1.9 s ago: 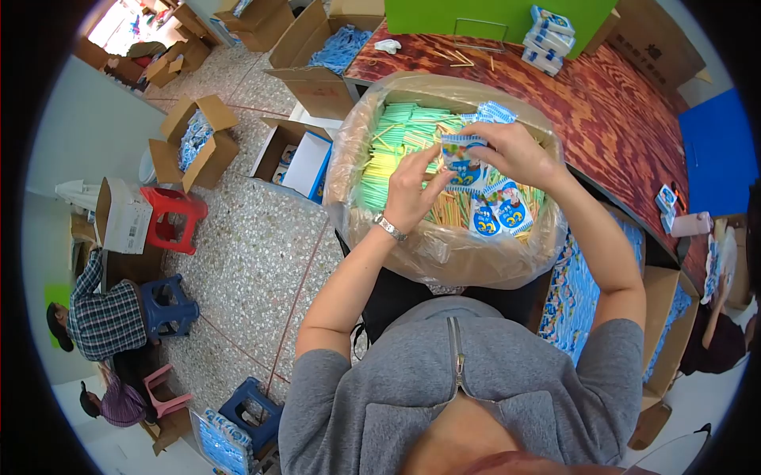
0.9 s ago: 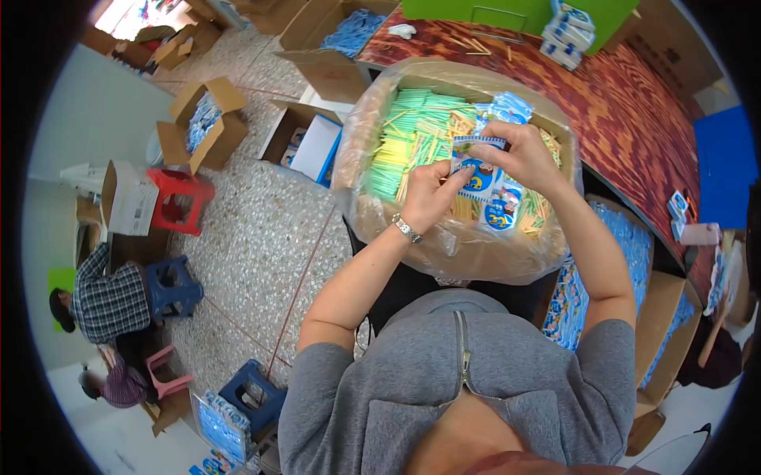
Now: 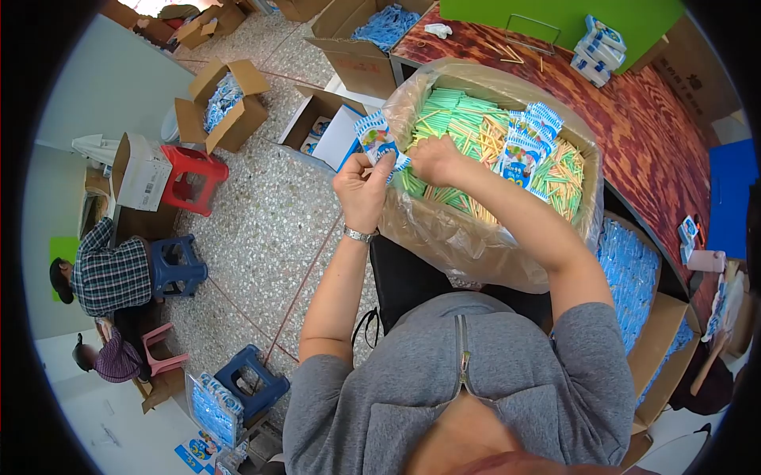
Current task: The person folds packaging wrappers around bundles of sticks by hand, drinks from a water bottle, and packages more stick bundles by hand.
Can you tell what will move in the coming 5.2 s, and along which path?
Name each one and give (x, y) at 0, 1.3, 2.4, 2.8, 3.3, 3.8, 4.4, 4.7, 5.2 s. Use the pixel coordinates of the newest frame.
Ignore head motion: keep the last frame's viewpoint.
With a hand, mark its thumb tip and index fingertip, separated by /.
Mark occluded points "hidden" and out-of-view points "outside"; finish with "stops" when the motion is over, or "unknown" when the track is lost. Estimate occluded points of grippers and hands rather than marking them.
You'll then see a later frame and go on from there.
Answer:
blue printed wrapper pouch: (380, 144) (476, 153) (543, 175) (530, 177) (511, 180) stops
blue printed wrapper pouch: hidden hidden (559, 204) (509, 177) (374, 156) (365, 153) (426, 158) stops
bundle of green and yellow sticks: (413, 173) (475, 142) hidden hidden hidden hidden hidden hidden hidden
bundle of green and yellow sticks: hidden hidden hidden hidden hidden (410, 170) (457, 123) (456, 129) (455, 142)
left hand: (389, 156)/(383, 161) (463, 171)/(454, 156) (513, 204)/(516, 180) (502, 192)/(498, 189) (387, 171)/(384, 167) (376, 166)/(375, 167) (424, 170)/(407, 171) (429, 170)/(414, 166) (430, 168)/(419, 162)
right hand: (423, 163)/(422, 163) (490, 156)/(487, 119) (572, 195)/(574, 192) (512, 169)/(517, 161) (415, 179)/(427, 166) (425, 175)/(427, 175) (463, 139)/(481, 128) (471, 140)/(486, 129) (489, 148)/(489, 139)

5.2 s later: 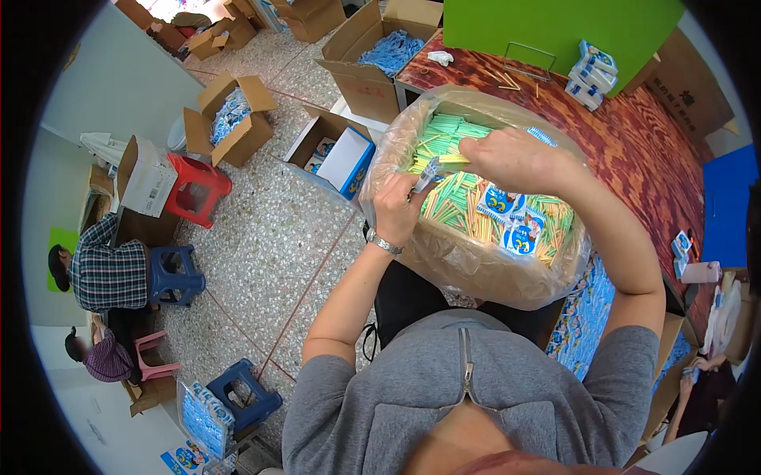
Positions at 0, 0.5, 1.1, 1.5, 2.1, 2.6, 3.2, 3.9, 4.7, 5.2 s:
blue printed wrapper pouch: (428, 176) (452, 174) (510, 186) (503, 189) stops
blue printed wrapper pouch: hidden hidden (528, 234) (533, 233) (494, 195) (370, 169) (376, 168) (371, 165) (437, 170) (450, 168)
bundle of green and yellow sticks: hidden hidden hidden hidden hidden hidden hidden (411, 185) (461, 148) (457, 158)
left hand: (430, 187)/(420, 181) (452, 187)/(445, 177) (500, 221)/(509, 207) (502, 221)/(509, 207) (484, 202)/(486, 200) (387, 182)/(384, 180) (388, 181)/(386, 177) (381, 177)/(379, 182) (433, 185)/(423, 181) (450, 185)/(443, 175)
right hand: (483, 168)/(484, 159) (485, 165)/(479, 134) (526, 193)/(533, 180) (541, 220)/(542, 211) (496, 186)/(499, 176) (425, 181)/(430, 171) (423, 181)/(423, 176) (420, 183)/(418, 180) (470, 156)/(476, 151) (482, 162)/(470, 137)

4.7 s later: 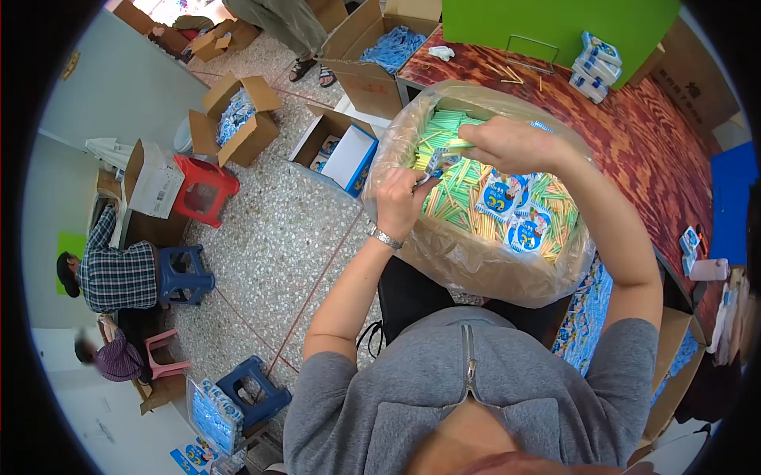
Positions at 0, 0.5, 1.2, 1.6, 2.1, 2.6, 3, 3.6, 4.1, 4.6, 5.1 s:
blue printed wrapper pouch: (436, 167) (450, 166) (504, 190) (495, 196) stops
blue printed wrapper pouch: hidden hidden (531, 233) (536, 229) (485, 194) (384, 184) (371, 180) (369, 175) (417, 173) (425, 180) (460, 188)
bundle of green sticks: hidden hidden hidden hidden hidden hidden hidden (416, 175) (432, 144) (438, 164) hidden
left hand: (433, 183)/(423, 179) (450, 183)/(442, 173) (498, 227)/(508, 212) (498, 227)/(505, 212) (477, 207)/(477, 202) (396, 188)/(389, 194) (381, 183)/(375, 190) (378, 180)/(369, 192) (422, 187)/(404, 183) (429, 186)/(416, 178) (462, 208)/(455, 183)
right hand: (469, 153)/(475, 148) (481, 159)/(467, 134) (526, 183)/(526, 164) (542, 219)/(547, 209) (483, 190)/(488, 181) (420, 169)/(420, 163) (414, 204)/(422, 194) (428, 183)/(433, 178) (438, 156)/(452, 144) (459, 166)/(463, 152) (474, 190)/(455, 153)

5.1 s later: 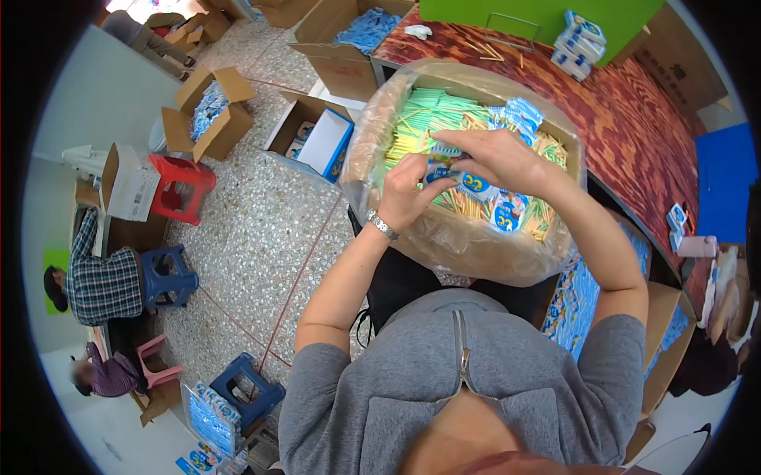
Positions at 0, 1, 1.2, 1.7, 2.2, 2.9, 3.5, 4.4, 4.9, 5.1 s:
blue printed wrapper pouch: (442, 166) (479, 185) (481, 179) (484, 165) (484, 165) (484, 165) (484, 165) hidden hidden hidden
blue printed wrapper pouch: (508, 213) (521, 193) (473, 171) (355, 168) (357, 164) (395, 161) (401, 170) (474, 169) (473, 183) (472, 185)
stack of filled blue pouches: (515, 122) (515, 122) (515, 122) (515, 122) (515, 122) (515, 122) (515, 122) (515, 122) (507, 145) (505, 148)
bundle of green sticks: hidden hidden hidden hidden (391, 174) (424, 129) (413, 159) hidden hidden hidden
left hand: (445, 187)/(437, 161) (496, 207)/(497, 179) (462, 181)/(454, 184) (356, 178)/(349, 185) (357, 176)/(350, 181) (390, 179)/(377, 178) (396, 183)/(387, 178) (445, 176)/(434, 151) (475, 196)/(460, 147) (476, 196)/(460, 148)
right hand: (458, 167)/(437, 130) (538, 183)/(540, 178) (473, 157)/(478, 149) (401, 175)/(407, 172) (397, 180)/(404, 177) (430, 143)/(446, 136) (442, 150)/(445, 144) (476, 167)/(465, 140) (532, 109)/(540, 98) (525, 107)/(528, 102)

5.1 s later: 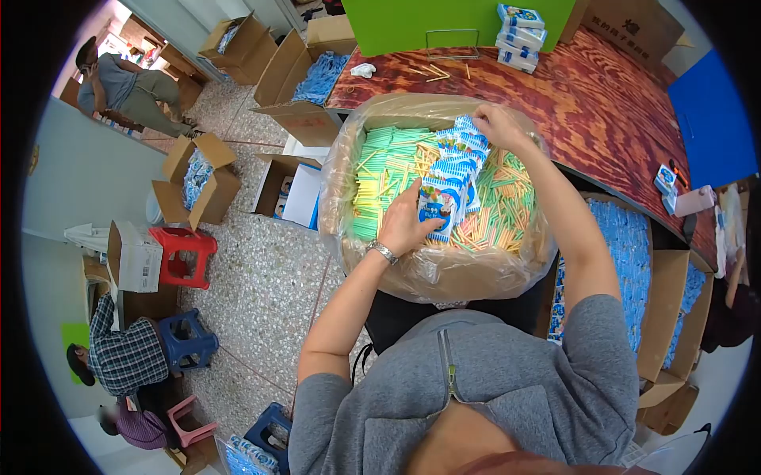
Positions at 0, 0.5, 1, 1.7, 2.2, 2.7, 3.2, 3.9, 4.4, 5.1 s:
stack of filled blue pouches: (454, 172) (451, 205) (452, 217) (451, 214) (449, 196) (453, 209) (462, 217) (461, 219) (473, 211) (479, 175)
left hand: (440, 225)/(416, 182) (444, 233)/(415, 171) (452, 238)/(428, 170) (451, 246)/(434, 175) (454, 230)/(427, 162) (441, 237)/(431, 178) (438, 205)/(429, 172) (439, 196)/(439, 179) (451, 234)/(433, 179) (435, 183)/(421, 137)
right hand: (473, 121)/(475, 115) (458, 171)/(451, 165) (455, 215)/(455, 165) (470, 188)/(477, 150) (443, 222)/(470, 151) (457, 236)/(478, 160) (461, 238)/(478, 165) (459, 238)/(471, 171) (461, 232)/(484, 165) (490, 217)/(530, 142)

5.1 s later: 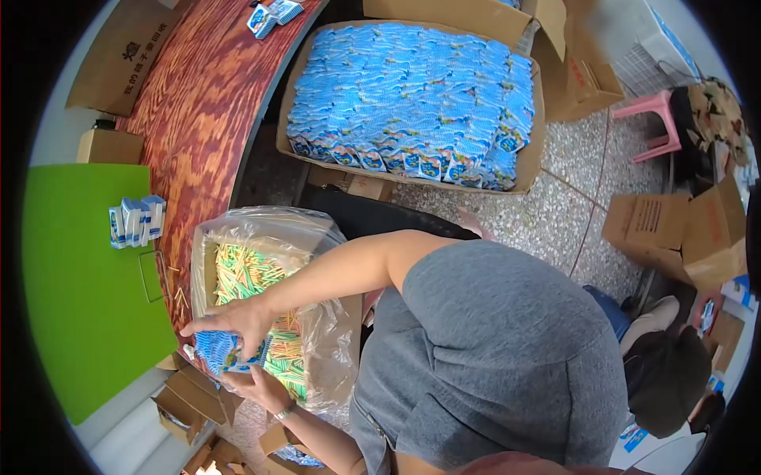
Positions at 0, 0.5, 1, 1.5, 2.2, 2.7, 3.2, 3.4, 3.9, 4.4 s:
stack of filled blue pouches: (227, 351) (225, 325) (248, 292) (496, 127) (505, 139) (507, 143) (500, 144) (501, 145) (501, 145) hidden
left hand: (249, 360)/(217, 368) (249, 329)/(226, 317) (281, 300)/(231, 279) (348, 208)/(326, 170) (346, 233)/(328, 205) (327, 227)/(312, 200) (327, 219)/(314, 195) (325, 221)/(313, 196) (312, 219)/(298, 195) (276, 214)/(268, 200)
right hand: (250, 366)/(186, 331) (219, 335)/(185, 280) (270, 300)/(205, 301) (501, 127)/(488, 95) (511, 156)/(496, 123) (501, 137)/(502, 127) (498, 138)/(499, 132) (500, 138)/(500, 132) (462, 80)/(465, 73) outside

